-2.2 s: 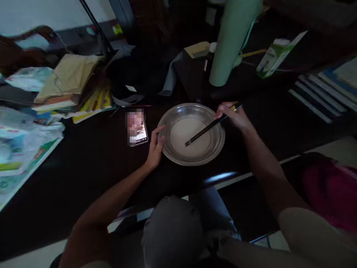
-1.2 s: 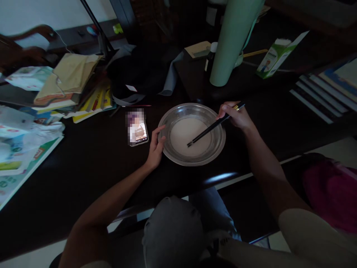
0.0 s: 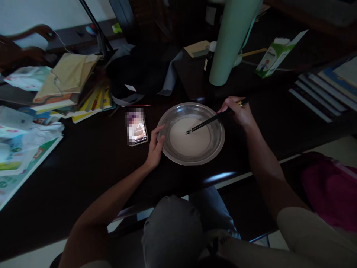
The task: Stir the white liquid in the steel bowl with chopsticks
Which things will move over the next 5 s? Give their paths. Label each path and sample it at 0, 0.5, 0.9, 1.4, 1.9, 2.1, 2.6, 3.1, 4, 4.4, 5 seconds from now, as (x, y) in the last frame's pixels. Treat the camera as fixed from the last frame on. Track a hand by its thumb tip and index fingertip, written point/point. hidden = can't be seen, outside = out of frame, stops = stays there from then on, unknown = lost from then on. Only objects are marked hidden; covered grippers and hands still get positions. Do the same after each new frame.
pair of black chopsticks: (217, 117) (217, 117) (213, 118) (216, 117) (217, 117) (213, 123) (211, 122) (211, 119) (213, 117) (212, 118) (220, 118)
right hand: (224, 99)/(222, 111) (224, 99)/(222, 112) (221, 103)/(219, 114) (223, 101)/(221, 112) (224, 100)/(222, 112) (219, 107)/(217, 117) (218, 107)/(216, 116) (219, 105)/(217, 114) (221, 103)/(218, 113) (219, 105)/(218, 114) (227, 98)/(224, 112)

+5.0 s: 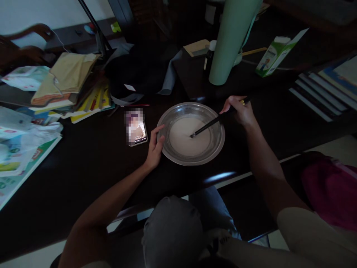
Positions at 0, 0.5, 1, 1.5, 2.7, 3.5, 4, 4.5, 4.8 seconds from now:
pair of black chopsticks: (220, 118) (217, 120) (212, 120) (212, 118) (213, 121) (215, 121) (212, 121) (214, 117) (218, 122)
right hand: (227, 98)/(224, 112) (224, 102)/(221, 114) (220, 105)/(217, 114) (221, 105)/(217, 113) (220, 105)/(218, 115) (222, 104)/(219, 115) (220, 107)/(217, 115) (221, 103)/(218, 113) (224, 102)/(222, 115)

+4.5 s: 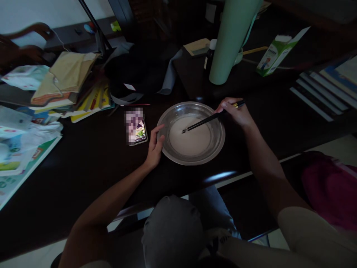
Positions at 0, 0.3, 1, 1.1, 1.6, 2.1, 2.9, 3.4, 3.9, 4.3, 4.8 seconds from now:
right hand: (221, 103)/(218, 112) (224, 101)/(222, 114) (221, 101)/(219, 112) (226, 97)/(223, 110) (226, 98)/(223, 111) (225, 99)/(222, 112) (227, 98)/(223, 112) (222, 103)/(220, 114) stops

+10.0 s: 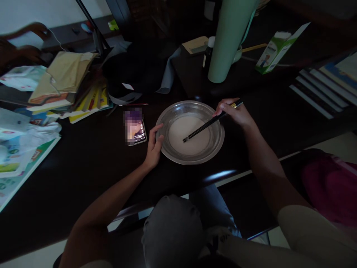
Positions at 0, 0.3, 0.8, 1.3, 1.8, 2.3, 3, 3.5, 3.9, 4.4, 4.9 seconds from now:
right hand: (219, 104)/(217, 114) (223, 98)/(221, 111) (220, 102)/(218, 114) (218, 105)/(216, 114) (220, 101)/(217, 112) (223, 98)/(220, 111) (219, 105)/(216, 113) (221, 101)/(218, 111) (221, 101)/(218, 111) (223, 98)/(220, 111) (221, 102)/(218, 114)

